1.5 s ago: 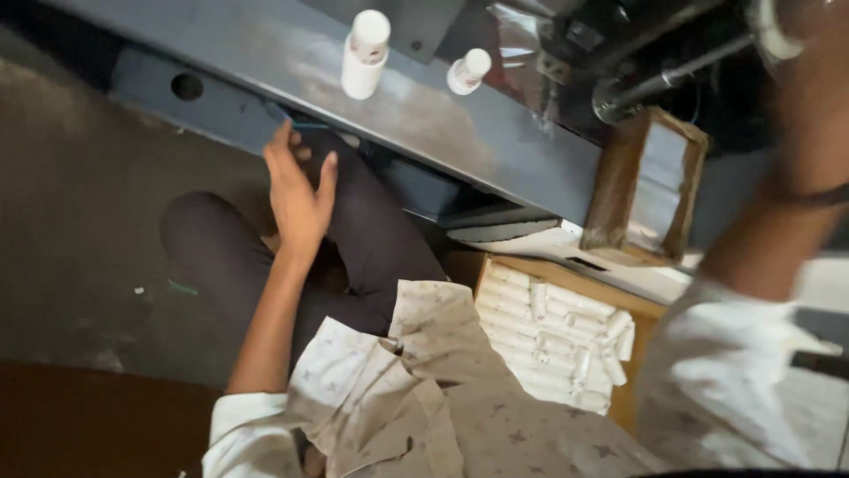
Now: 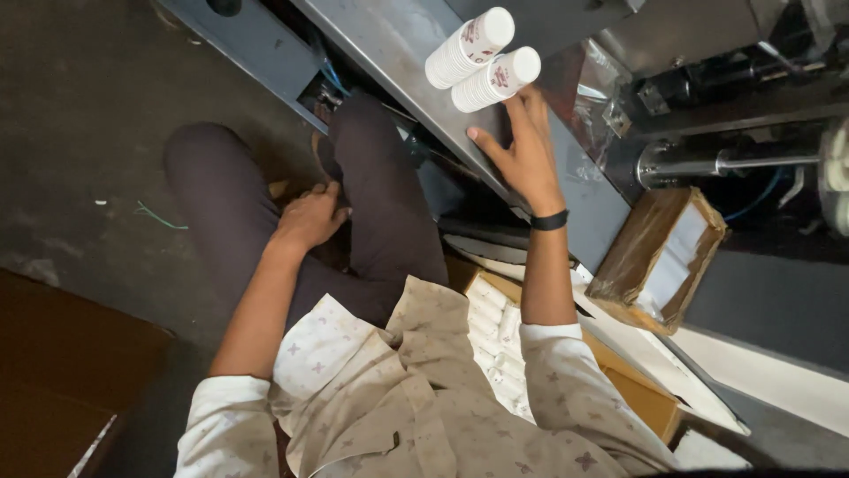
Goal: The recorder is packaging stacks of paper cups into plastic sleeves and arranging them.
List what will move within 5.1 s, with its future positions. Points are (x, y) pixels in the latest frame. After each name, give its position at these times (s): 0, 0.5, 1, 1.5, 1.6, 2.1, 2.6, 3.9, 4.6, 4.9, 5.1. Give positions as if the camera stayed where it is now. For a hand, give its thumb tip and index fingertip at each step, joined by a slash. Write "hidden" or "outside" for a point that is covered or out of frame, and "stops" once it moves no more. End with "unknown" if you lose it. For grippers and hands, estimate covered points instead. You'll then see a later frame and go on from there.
short stack of white paper cups: hidden hidden hidden hidden hidden (558, 60) (540, 55) (545, 85) stops
clear plastic sleeve: hidden hidden hidden hidden hidden hidden hidden (477, 229) (426, 171) (414, 218) (408, 247)
left hand: (346, 212)/(335, 189) (356, 218)/(344, 200) (347, 214)/(335, 190) (339, 213)/(327, 188) (340, 215)/(329, 189) (341, 217)/(330, 186) (341, 215)/(331, 184) (468, 234)/(459, 218) (424, 216)/(427, 199) (427, 240)/(432, 190) (418, 227)/(411, 181)

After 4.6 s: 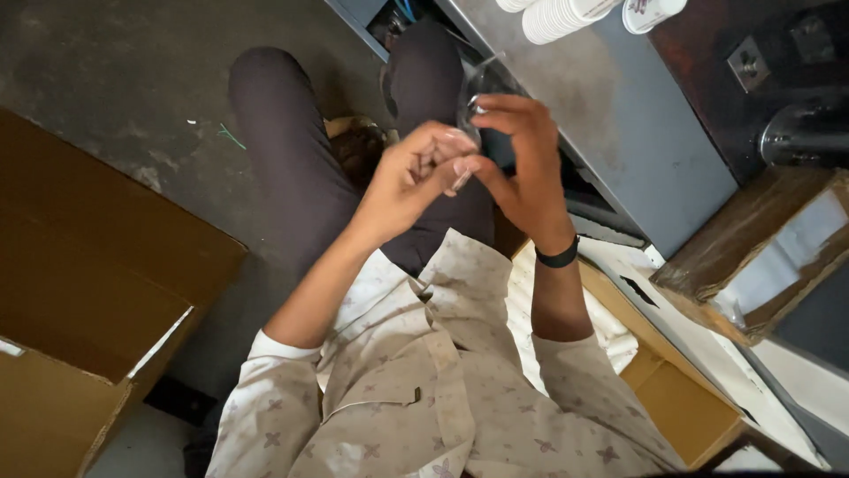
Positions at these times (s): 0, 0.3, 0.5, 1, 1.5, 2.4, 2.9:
tall stack of white paper cups: (564, 16) (564, 16) (564, 16) (564, 16) (564, 16) (564, 16) (554, 62)
clear plastic sleeve: (471, 113) (450, 166) (439, 197) (503, 158) (446, 141) outside (581, 38)
left hand: (462, 164)/(468, 146) (460, 191)/(473, 135) (451, 176)/(449, 121) (430, 180)/(437, 169) (452, 180)/(418, 179) (547, 85)/(569, 62) (489, 119)/(508, 93)
right hand: (473, 149)/(490, 119) (458, 187)/(461, 139) (465, 180)/(472, 166) (626, 97)/(631, 107) (429, 212)/(448, 185) (622, 32)/(641, 10) (538, 121)/(554, 112)

